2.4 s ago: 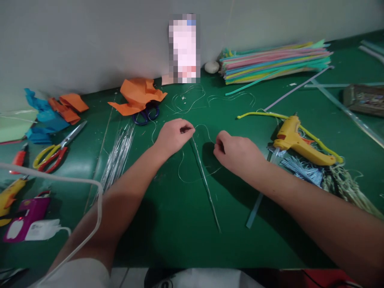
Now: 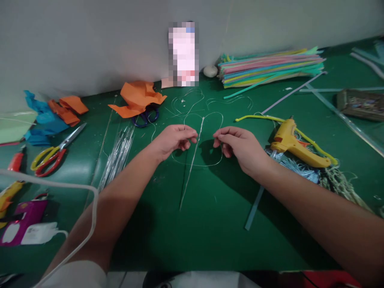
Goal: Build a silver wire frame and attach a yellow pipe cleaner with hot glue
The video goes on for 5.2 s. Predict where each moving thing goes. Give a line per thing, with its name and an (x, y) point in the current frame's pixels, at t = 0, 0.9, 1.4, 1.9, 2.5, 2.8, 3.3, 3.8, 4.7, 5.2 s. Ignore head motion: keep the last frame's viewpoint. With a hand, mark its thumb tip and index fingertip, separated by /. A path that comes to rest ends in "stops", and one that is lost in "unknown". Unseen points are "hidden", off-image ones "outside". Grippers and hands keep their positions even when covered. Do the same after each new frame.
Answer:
silver wire frame with twisted stem: (195, 152) (196, 152) (195, 149) (195, 141) (193, 139) (198, 144) (199, 161) (193, 165) (188, 173) (188, 176)
left hand: (197, 134)/(196, 137) (194, 126)/(194, 130) (184, 118)/(187, 124) (174, 111)/(183, 118) (171, 108)/(179, 117) (182, 113)/(189, 123) (196, 131)/(197, 140) (200, 129)/(204, 128) (202, 136)/(204, 141) (202, 139)/(205, 144)
right hand: (217, 136)/(215, 137) (218, 136)/(216, 136) (218, 133)/(211, 138) (220, 129)/(230, 142) (221, 127)/(223, 142) (224, 123)/(217, 145) (229, 120)/(229, 133) (223, 124)/(219, 136) (215, 135)/(217, 144) (215, 142)/(220, 149)

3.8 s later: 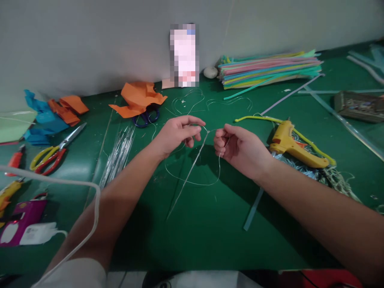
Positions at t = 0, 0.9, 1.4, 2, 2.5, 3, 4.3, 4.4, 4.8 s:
silver wire frame with twisted stem: (194, 165) (189, 172) (188, 176) (184, 177) (180, 172) (188, 172) (190, 169) (190, 169) (188, 165)
left hand: (201, 129)/(205, 128) (203, 136)/(204, 141) (203, 139)/(205, 144) (204, 143)/(205, 148) (201, 140)/(203, 144) (200, 135)/(203, 138) (197, 132)/(198, 134) (197, 131)/(198, 132) (190, 125)/(194, 124)
right hand: (223, 125)/(219, 136) (216, 135)/(218, 144) (216, 142)/(221, 149) (212, 144)/(222, 153) (214, 141)/(214, 152) (212, 137)/(218, 149) (211, 137)/(207, 151) (211, 139)/(204, 152) (206, 149)/(202, 150)

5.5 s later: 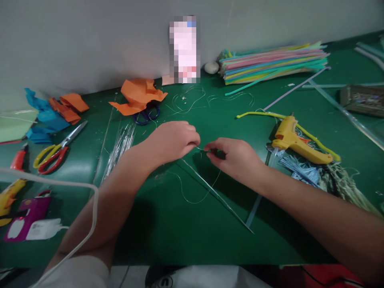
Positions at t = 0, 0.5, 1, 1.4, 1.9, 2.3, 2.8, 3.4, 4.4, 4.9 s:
silver wire frame with twisted stem: (197, 174) (198, 176) (200, 173) (199, 161) (201, 150) (196, 152) (193, 154) (191, 148) (203, 127) (209, 120)
left hand: (194, 145)/(194, 149) (197, 149)/(195, 156) (198, 149)/(198, 152) (171, 106)/(172, 104) (197, 125)/(197, 126) (198, 129)/(197, 129) (199, 131)/(199, 131) (194, 124)/(194, 125) (184, 111)/(190, 124) (184, 110)/(179, 130)
right hand: (211, 154)/(204, 152) (209, 154)/(205, 154) (210, 153)/(205, 152) (211, 145)/(211, 145) (216, 130)/(218, 134) (214, 135)/(213, 138) (210, 137)/(211, 141) (212, 136)/(210, 142) (229, 123)/(240, 138) (236, 117)/(245, 134)

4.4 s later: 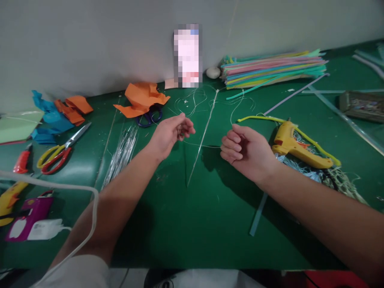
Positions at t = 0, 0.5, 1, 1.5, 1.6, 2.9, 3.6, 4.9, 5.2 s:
silver wire frame with twisted stem: (205, 130) (211, 124) (211, 123) (211, 123) (211, 123) (212, 123) (211, 124) (216, 120) (234, 130)
left hand: (187, 114)/(192, 128) (187, 114)/(181, 133) (184, 110)/(180, 129) (184, 113)/(182, 130) (184, 113)/(182, 130) (182, 116)/(185, 127) (182, 117)/(185, 127) (208, 133)/(193, 120) (214, 148)/(204, 123)
right hand: (230, 126)/(241, 141) (237, 121)/(246, 137) (236, 122)/(245, 139) (235, 123)/(244, 139) (235, 123)/(244, 139) (237, 123)/(245, 138) (236, 123)/(244, 139) (233, 127)/(228, 131) (236, 125)/(233, 130)

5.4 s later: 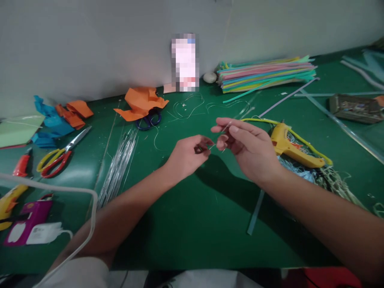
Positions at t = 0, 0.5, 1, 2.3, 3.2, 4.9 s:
silver wire frame with twisted stem: (227, 130) (212, 138) (198, 157) stops
yellow hot glue gun with long glue stick: (286, 143) (286, 143) (286, 143) (286, 143) (372, 121) outside
left hand: (209, 153)/(212, 145) (197, 152)/(200, 152) (197, 173)/(195, 175) (203, 168)/(203, 168) (194, 150)/(197, 154) (320, 170)/(320, 171)
right hand: (228, 128)/(220, 124) (226, 132)/(223, 133) (221, 170)/(217, 170) (257, 154)/(255, 145) (332, 156)/(377, 112) (372, 159)/outside

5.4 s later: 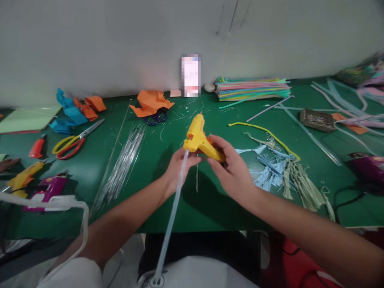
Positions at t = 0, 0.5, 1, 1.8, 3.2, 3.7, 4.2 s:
yellow hot glue gun with long glue stick: (199, 139) (176, 141) (178, 150) (175, 151) (181, 147) stops
left hand: (202, 157)/(205, 145) (183, 148)/(185, 149) (185, 157)/(186, 164) (179, 160)/(179, 166) (184, 157)/(184, 162) stops
right hand: (211, 159)/(210, 138) (210, 160)/(208, 158) (212, 156)/(212, 158) (212, 152)/(210, 154) (213, 149)/(213, 153) stops

